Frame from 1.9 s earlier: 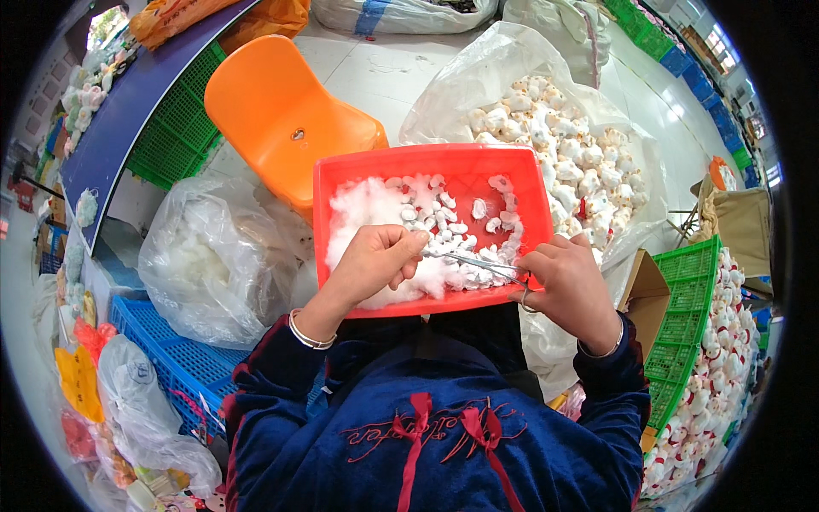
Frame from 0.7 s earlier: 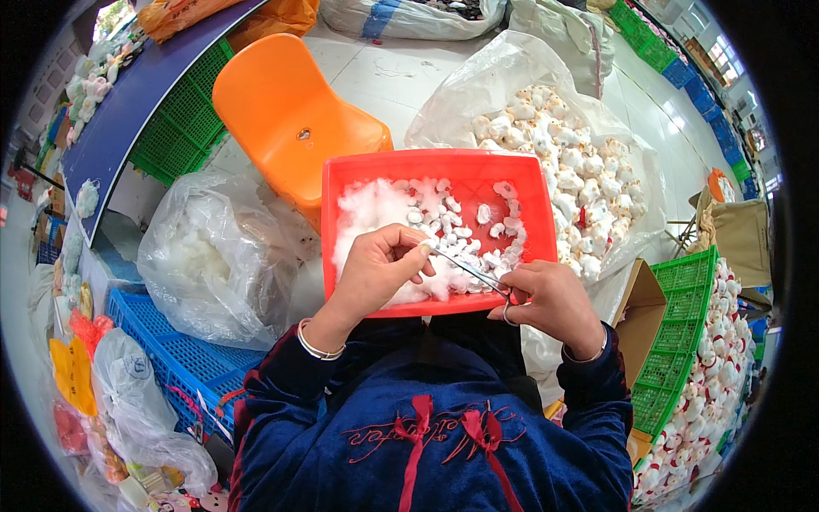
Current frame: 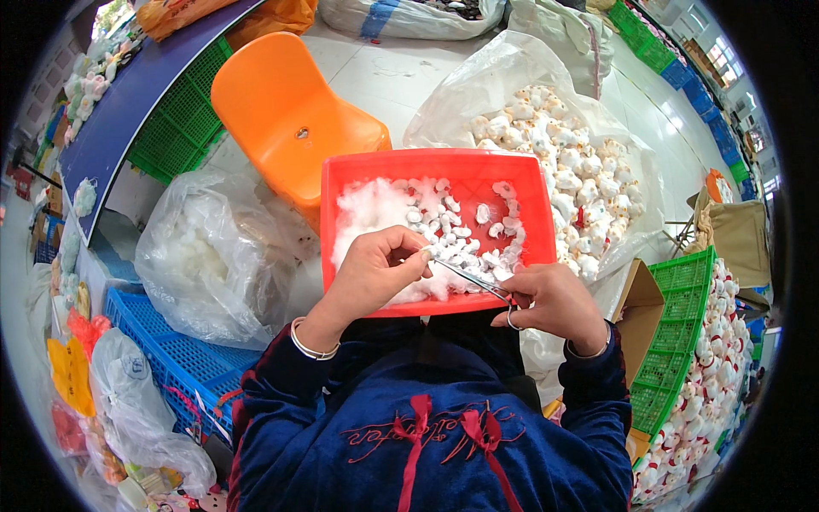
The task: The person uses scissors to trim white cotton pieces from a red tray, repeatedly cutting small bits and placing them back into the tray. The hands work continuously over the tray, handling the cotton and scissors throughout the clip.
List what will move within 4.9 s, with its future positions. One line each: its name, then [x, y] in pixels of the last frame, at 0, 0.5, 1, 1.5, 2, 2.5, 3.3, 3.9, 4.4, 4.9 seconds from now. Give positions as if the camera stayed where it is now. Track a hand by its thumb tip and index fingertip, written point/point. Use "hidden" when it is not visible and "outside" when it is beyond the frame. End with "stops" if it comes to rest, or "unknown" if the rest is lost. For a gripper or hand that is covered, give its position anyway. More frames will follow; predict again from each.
metal scissor-like forceps: [479, 282] [478, 281] [476, 285] [471, 283] [478, 305] [477, 292] [486, 307] [483, 295] [486, 284] [496, 295]
small white fabric piece: [427, 253] [427, 256] [436, 261] [428, 259] [438, 291] [435, 271] [434, 287] [433, 266] hidden hidden
small white fabric piece: hidden hidden hidden hidden hidden hidden hidden hidden [430, 235] [444, 254]
left hand: [426, 256]/[427, 258] [426, 258]/[427, 260] [433, 260]/[440, 262] [421, 254]/[432, 255] [419, 286]/[430, 288] [423, 265]/[424, 273] [431, 293]/[431, 291] [428, 275]/[424, 269] [409, 255]/[431, 218] [430, 252]/[441, 250]
right hand: [498, 324]/[516, 301] [497, 325]/[512, 303] [490, 326]/[502, 300] [479, 327]/[479, 294] [493, 353]/[472, 304] [485, 341]/[474, 296] [499, 347]/[500, 329] [489, 336]/[501, 324] [498, 333]/[512, 326] [508, 342]/[516, 333]

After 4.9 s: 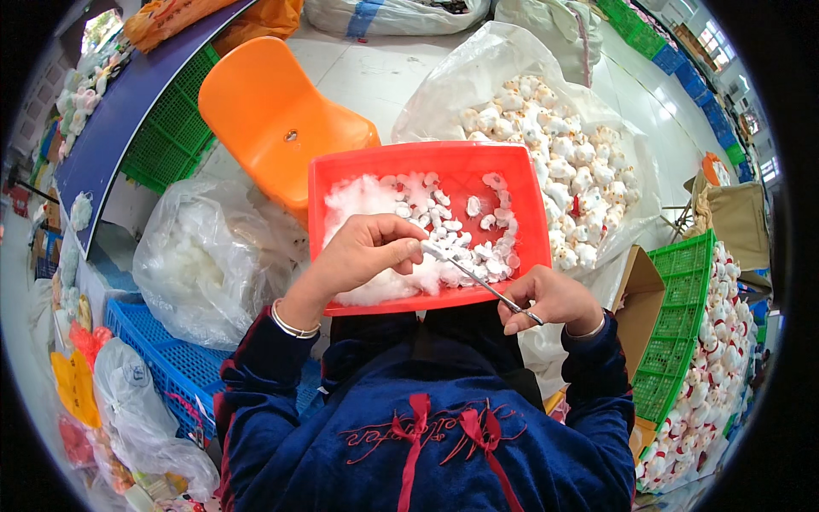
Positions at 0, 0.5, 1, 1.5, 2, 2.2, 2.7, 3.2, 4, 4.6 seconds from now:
metal scissor-like forceps: [488, 287] [462, 286] [454, 197] [405, 215] [511, 256] [468, 276] [452, 259] [490, 235] [478, 257] [471, 266]
small white fabric piece: [431, 248] [388, 235] [359, 233] [395, 271] [360, 210] [385, 197] [411, 200] [413, 210] [423, 226] [421, 241]
white cotton stuffing clump: [358, 210] [358, 210] [358, 210] [359, 224] [416, 212] [394, 248] [407, 274] stops
left hand: [417, 246]/[428, 244] [387, 237]/[388, 232] [353, 234]/[359, 226] [393, 274]/[394, 269] [365, 216]/[377, 213] [379, 195]/[394, 185] [402, 197]/[409, 189] [410, 212]/[413, 204] [423, 239]/[428, 234] [418, 245]/[420, 239]
right hand: [502, 334]/[510, 325] [485, 315]/[477, 275] [482, 225]/[483, 208] [421, 237]/[428, 213] [510, 292]/[498, 261] [469, 311]/[459, 287] [472, 305]/[469, 245] [497, 280]/[500, 250] [493, 292]/[490, 265] [485, 297]/[483, 268]

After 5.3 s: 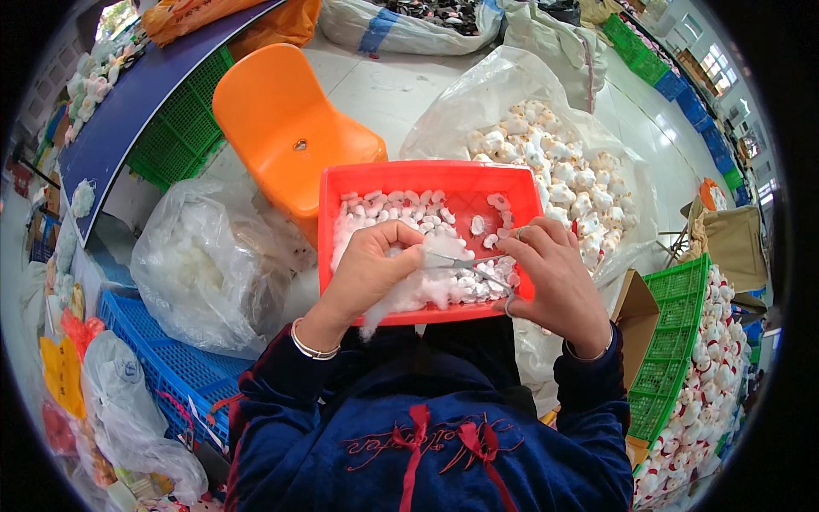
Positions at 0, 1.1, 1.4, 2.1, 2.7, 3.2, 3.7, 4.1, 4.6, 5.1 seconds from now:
metal scissor-like forceps: [471, 265] [475, 261] [477, 269] [480, 268] [463, 262] [470, 272] [478, 280] [475, 295] [482, 293] [464, 275]
left hand: [420, 254]/[423, 250] [422, 251]/[424, 251] [428, 254]/[431, 250] [423, 257]/[430, 247] [415, 240]/[422, 240] [419, 247]/[424, 245] [404, 246]/[411, 236] [417, 264]/[417, 235] [413, 268]/[420, 259] [415, 258]/[422, 264]
right hand: [510, 293]/[505, 250] [516, 295]/[508, 250] [506, 298]/[498, 270] [512, 296]/[509, 271] [499, 299]/[497, 257] [499, 305]/[496, 281] [499, 329]/[496, 282] [483, 344]/[469, 297] [490, 334]/[488, 307] [487, 315]/[487, 261]

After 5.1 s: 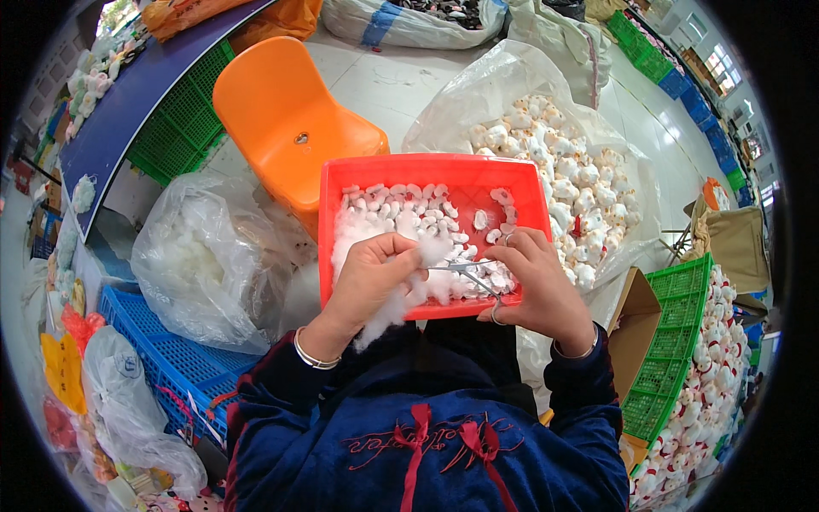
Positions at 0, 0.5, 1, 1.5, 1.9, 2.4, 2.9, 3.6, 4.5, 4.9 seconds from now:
metal scissor-like forceps: [466, 270] [479, 278] [481, 285] [474, 269] [476, 274] [476, 266] [467, 262] [468, 258] [458, 258] [453, 267]
small white fabric piece: [420, 256] [426, 258] [422, 260] [420, 250] [428, 260] [424, 251] [409, 241] [409, 244] [417, 244] [418, 239]
left hand: [416, 253]/[423, 259] [424, 261]/[430, 254] [419, 262]/[423, 259] [418, 251]/[420, 248] [427, 263]/[430, 261] [418, 250]/[422, 248] [402, 238]/[406, 238] [403, 243]/[407, 242] [409, 241]/[415, 239] [413, 238]/[417, 237]
right hand: [488, 311]/[488, 256] [506, 305]/[500, 280] [513, 318]/[509, 283] [508, 303]/[502, 261] [504, 302]/[495, 272] [509, 298]/[503, 263] [502, 299]/[499, 253] [496, 296]/[495, 249] [488, 294]/[487, 253] [475, 306]/[479, 285]

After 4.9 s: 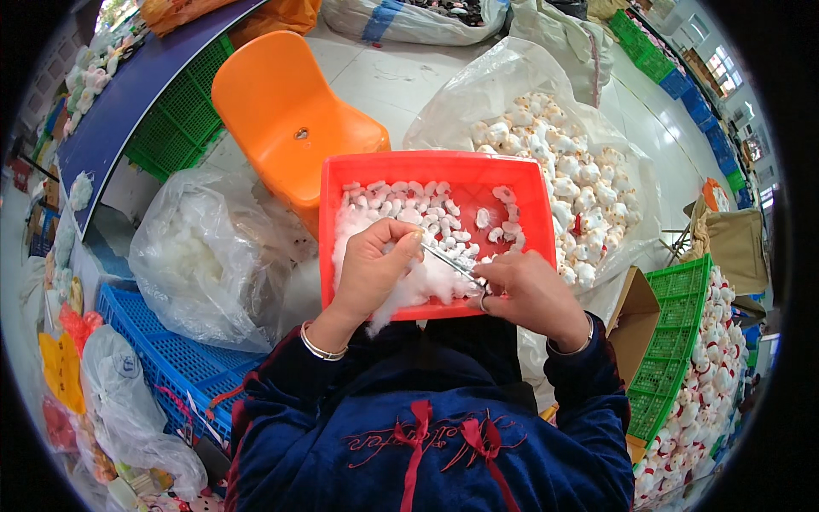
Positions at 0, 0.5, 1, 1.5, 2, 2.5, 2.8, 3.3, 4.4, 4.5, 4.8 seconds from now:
metal scissor-like forceps: [456, 266] [436, 284] [441, 270] [442, 279] [442, 286] [439, 289] [440, 287] [461, 269] [471, 267] stops
left hand: [416, 237]/[420, 235] [413, 241]/[406, 225] [408, 243]/[403, 230] [409, 243]/[405, 231] [407, 241]/[405, 231] [407, 242]/[406, 233] [416, 247]/[417, 239] [411, 245]/[419, 229] [415, 249]/[420, 247] stops
right hand: [477, 306]/[482, 285] [422, 313]/[429, 312] [441, 316]/[448, 300] [440, 330]/[449, 312] [436, 335]/[442, 327] [432, 340]/[437, 341] [428, 334]/[427, 332] [475, 309]/[479, 286] [505, 305]/[501, 265] [506, 303]/[502, 266] [512, 301]/[506, 273]

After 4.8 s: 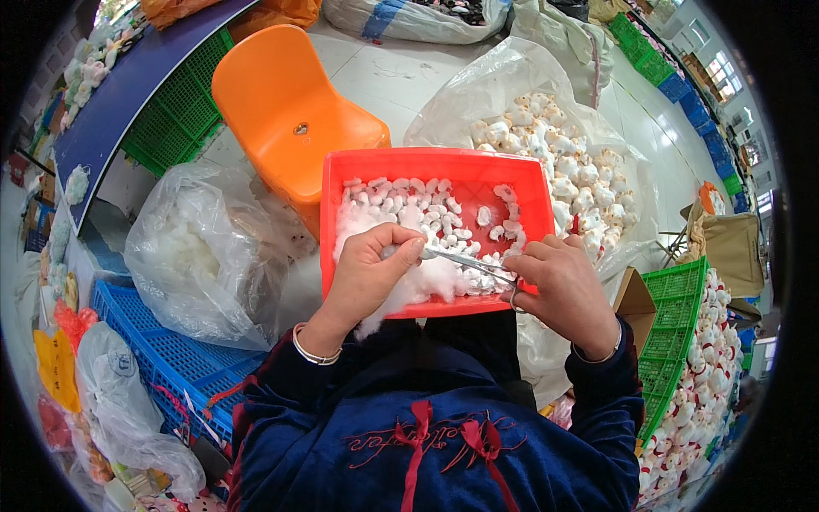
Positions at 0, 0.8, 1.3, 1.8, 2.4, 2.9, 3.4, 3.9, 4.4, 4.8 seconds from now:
metal scissor-like forceps: [479, 265] [466, 269] [466, 272] [451, 280] [448, 265] [472, 251] [467, 264] [472, 270] [516, 227] [498, 229]
small white fabric piece: [426, 250] [421, 233] [426, 233] [422, 228] [419, 229] [425, 235] [427, 235] [421, 218] hidden hidden
small white fabric piece: [484, 216] [484, 216] [484, 216] [484, 216] [484, 216] [484, 216] [484, 216] [484, 216] [484, 216] [462, 205]
left hand: [420, 246]/[424, 244] [419, 248]/[426, 230] [420, 246]/[423, 234] [416, 238]/[418, 230] [414, 239]/[417, 234] [418, 245]/[421, 238] [424, 246]/[423, 241] [416, 230]/[414, 220] [407, 224]/[410, 211] [423, 246]/[426, 230]
right hand: [514, 299]/[508, 271] [485, 319]/[497, 296] [478, 320]/[491, 300] [442, 327]/[448, 305] [454, 311]/[466, 289] [506, 277]/[499, 239] [494, 300]/[493, 276] [490, 309]/[497, 280] [547, 243]/[547, 232] [532, 265]/[529, 248]

